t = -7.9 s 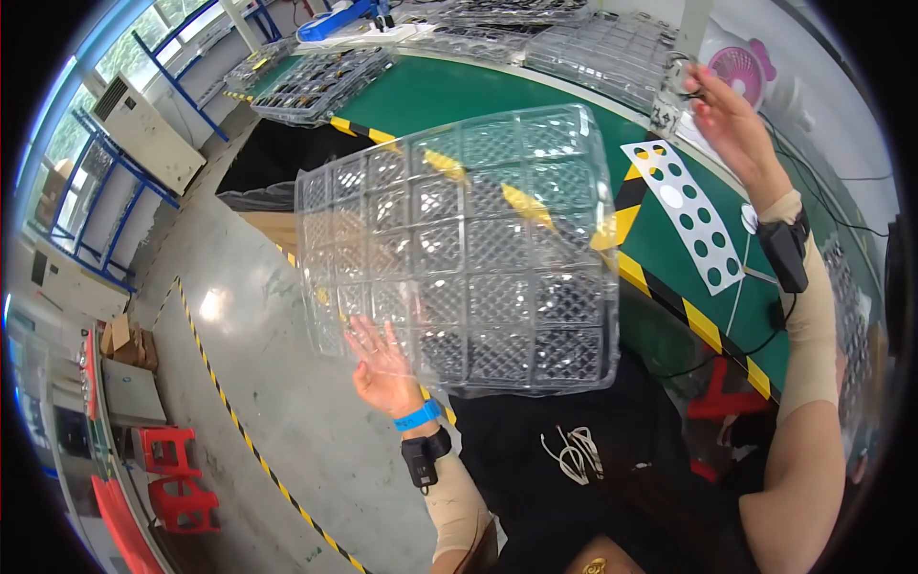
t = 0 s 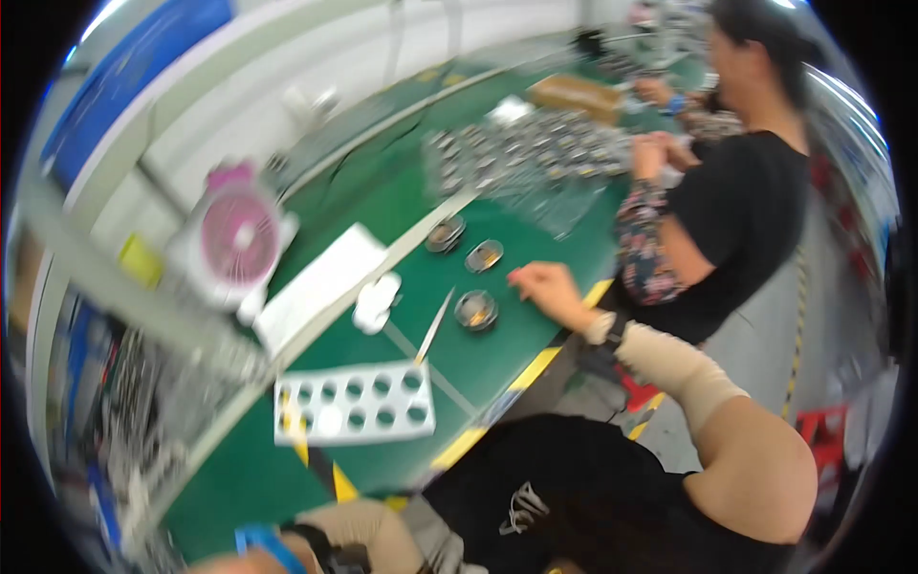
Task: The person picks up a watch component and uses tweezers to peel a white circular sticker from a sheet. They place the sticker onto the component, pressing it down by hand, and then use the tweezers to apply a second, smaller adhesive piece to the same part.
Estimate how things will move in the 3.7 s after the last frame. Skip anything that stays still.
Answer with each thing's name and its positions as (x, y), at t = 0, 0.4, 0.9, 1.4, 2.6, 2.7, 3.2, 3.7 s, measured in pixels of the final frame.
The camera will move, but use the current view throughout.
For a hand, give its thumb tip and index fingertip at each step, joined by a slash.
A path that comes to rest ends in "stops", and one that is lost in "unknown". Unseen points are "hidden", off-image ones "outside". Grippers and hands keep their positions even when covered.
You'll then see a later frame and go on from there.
metal tweezers: (435, 327) (435, 327) (435, 327) (435, 327) (435, 327) (435, 327) (405, 324) (438, 276)
stack of black watch cases: hidden (462, 314) (467, 320) (472, 309) (461, 255) stops
round black watch case: (485, 257) (485, 257) (485, 257) (485, 257) (460, 225) stops
right hand: (507, 276)/(509, 287) (465, 305)/(465, 293) (468, 344)/(444, 309) (481, 333)/(458, 290) (466, 269)/(453, 233) (464, 286)/(447, 258) (438, 315)/(414, 309) (456, 300)/(436, 296)

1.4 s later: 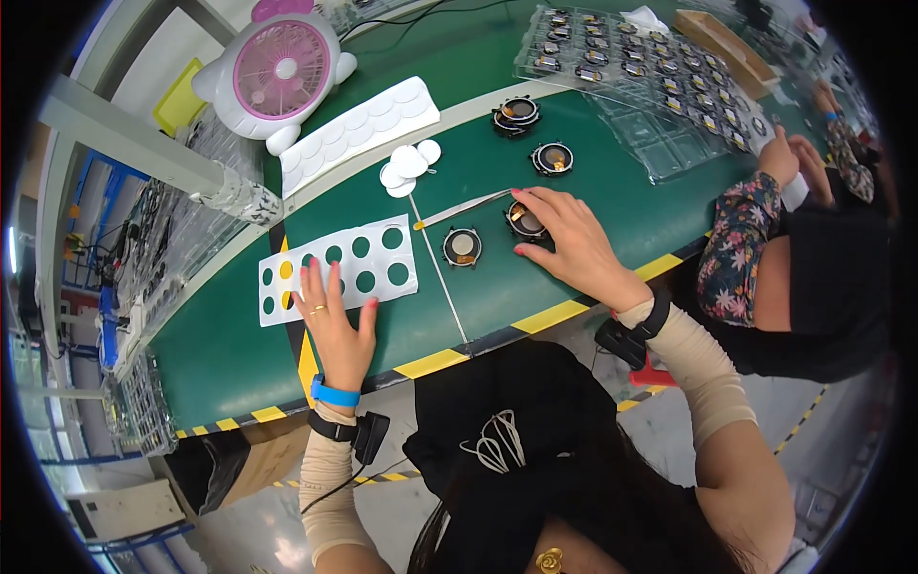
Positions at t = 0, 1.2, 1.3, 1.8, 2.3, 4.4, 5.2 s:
white sticker sheet with round holes: (339, 268) (337, 271) (335, 274) (338, 271) (345, 276) (234, 319) (371, 176)
metal tweezers: (463, 208) (463, 208) (463, 208) (446, 201) (496, 167) (484, 130) (509, 116)
stack of black watch cases: (528, 218) (542, 151) stops
round black watch case: (552, 158) (557, 116) stops
white circular sticker: (307, 293) (307, 293) (307, 293) (307, 293) (307, 293) (431, 137) (467, 100)
left hand: (374, 295)/(344, 262) (402, 231)/(408, 217) (400, 232)/(406, 219) (397, 228)/(403, 219) (340, 303)/(329, 289) (248, 324)/(235, 317) (308, 170)/(293, 164)
right hand: (526, 250)/(520, 190) (543, 170)/(542, 121) (530, 188)/(522, 148) (488, 206)/(465, 189) (509, 204)/(488, 189) (436, 140)/(438, 148) (476, 100)/(472, 108)

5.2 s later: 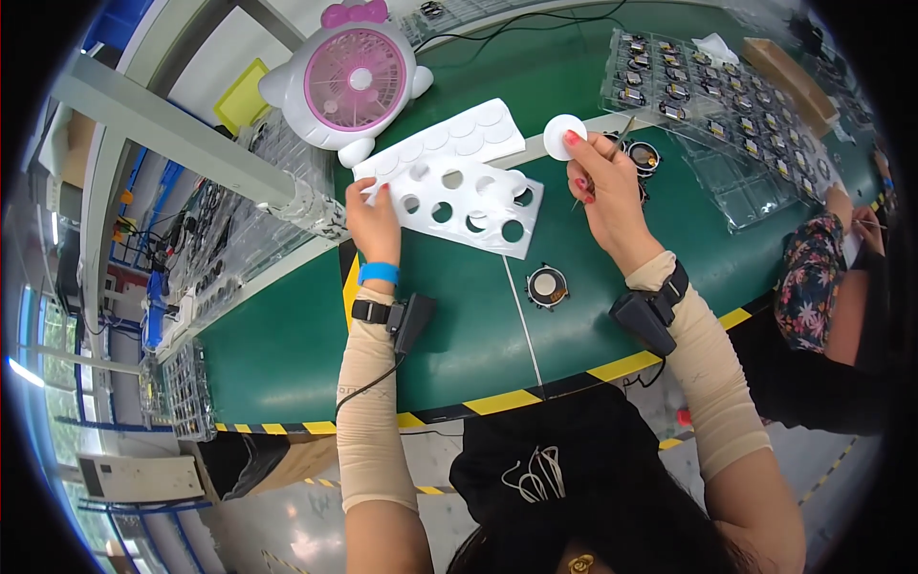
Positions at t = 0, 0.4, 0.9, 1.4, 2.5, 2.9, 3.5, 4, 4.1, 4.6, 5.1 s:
white sticker sheet with round holes: (452, 199) (472, 325) (449, 363) (448, 206) (453, 216) stops
metal tweezers: (605, 158) (603, 156) (594, 168) (619, 161) (588, 178) (566, 195) (559, 210) (550, 222) (547, 224) stops
round black watch case: (546, 286) (546, 286) (546, 286) (546, 286) (546, 283) (496, 261) (485, 257) (474, 260) (476, 257) (479, 253) (484, 254)
white circular sticker: (565, 136) (555, 146) (544, 158) (585, 126) (552, 145) (521, 188) (517, 200) (504, 222) (501, 226) (496, 236) (494, 242)
left hand: (387, 187)/(371, 179) (485, 259)/(488, 215) (465, 342)/(466, 316) (414, 182)/(402, 189) (532, 274)/(522, 259) (490, 258)/(491, 243) (481, 256)/(498, 247) (465, 237)/(494, 232) (463, 238)/(495, 234) (467, 240)/(491, 226) (463, 238)/(494, 224)
right hand: (573, 137)/(567, 144) (562, 145)/(560, 154) (550, 156)/(548, 169) (590, 128)/(586, 138) (560, 145)/(560, 158) (529, 185)/(533, 194) (525, 195)/(520, 203) (511, 217)/(509, 224) (507, 223)/(506, 231) (502, 232)/(500, 242) (499, 238)/(493, 242)

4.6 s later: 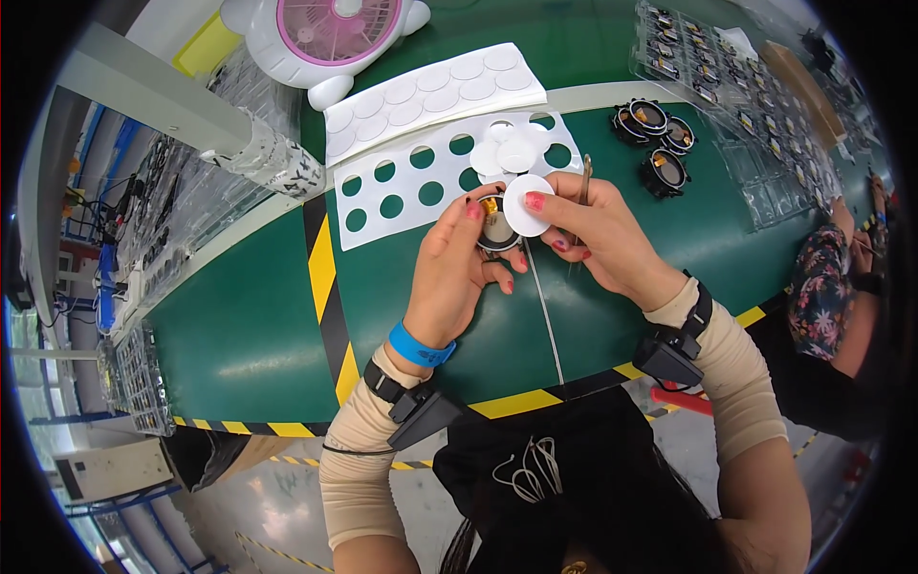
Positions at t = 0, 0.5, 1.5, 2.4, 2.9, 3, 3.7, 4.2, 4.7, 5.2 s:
metal tweezers: (582, 197) (580, 199) (576, 197) (577, 211) (574, 213) (574, 213) (573, 219) (570, 231) (572, 236) (510, 233)
round black watch case: (496, 224) (503, 227) (504, 226) (520, 235) (523, 237) (522, 236) (523, 238) (525, 240) (529, 240) (501, 233)
white circular sticker: (529, 205) (526, 213) (521, 216) (526, 229) (530, 237) (529, 238) (529, 241) (529, 243) (528, 243) (499, 232)
left hand: (478, 206)/(506, 189) (473, 203)/(509, 187) (490, 217)/(503, 194) (533, 263)/(526, 193) (543, 283)/(529, 196) (542, 284)/(528, 197) (543, 286)/(529, 199) (544, 288)/(528, 198) (543, 280)/(526, 196) (518, 275)/(489, 202)
right hand: (531, 200)/(524, 211) (528, 207)/(512, 211) (524, 210)/(509, 213) (526, 232)/(518, 218) (531, 239)/(525, 227) (531, 241)/(524, 229) (527, 245)/(533, 237) (526, 250)/(543, 242) (531, 230)/(534, 207) (496, 241)/(497, 212)

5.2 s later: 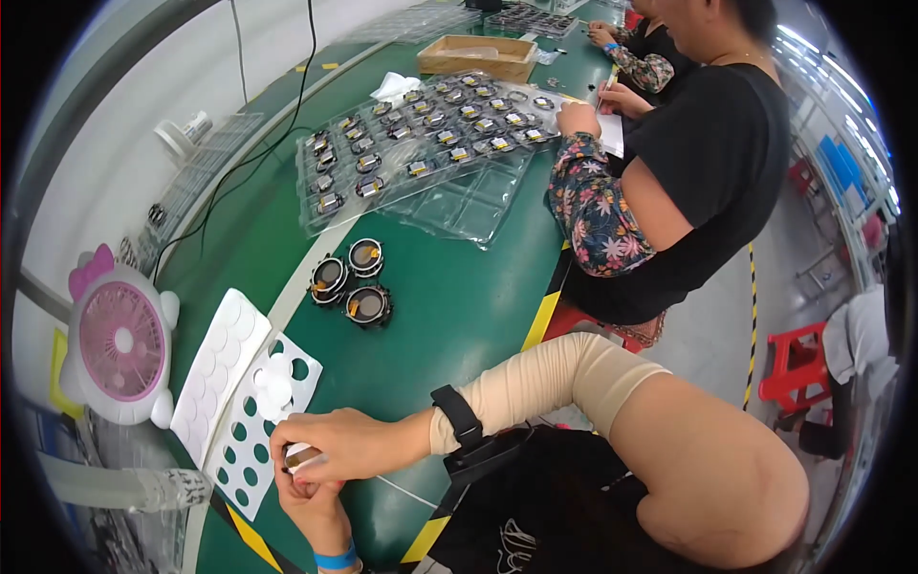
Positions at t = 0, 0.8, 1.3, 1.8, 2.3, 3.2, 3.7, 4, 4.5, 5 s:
metal tweezers: (303, 458) (288, 438) (293, 435) (299, 432) (311, 446) (305, 397) (299, 397) (296, 397) (289, 397) hidden
round black watch case: (300, 461) (295, 462) (276, 479) (278, 485) (293, 467) (300, 470) (312, 469) (329, 469) (311, 463) (309, 460)
white circular sticker: (301, 458) (297, 460) (276, 481) (277, 485) (291, 467) (283, 452) (306, 464) (300, 451) (279, 437) hidden
left hand: (338, 471)/(289, 436) (325, 466)/(274, 434) (268, 467)/(262, 450) (263, 477)/(259, 452) (251, 463)/(279, 441) (235, 467)/(288, 440) (264, 456)/(301, 437) (296, 452)/(322, 433) (294, 457)/(304, 436) (286, 454)/(300, 431)
right hand: (298, 470)/(285, 451) (302, 478)/(271, 442) (284, 410)/(275, 412) (282, 400)/(292, 436) (298, 436)/(303, 445) (296, 357)/(291, 396) (312, 445)/(300, 444) (301, 447)/(301, 449) (275, 427)/(279, 430) (264, 364)/(260, 356)

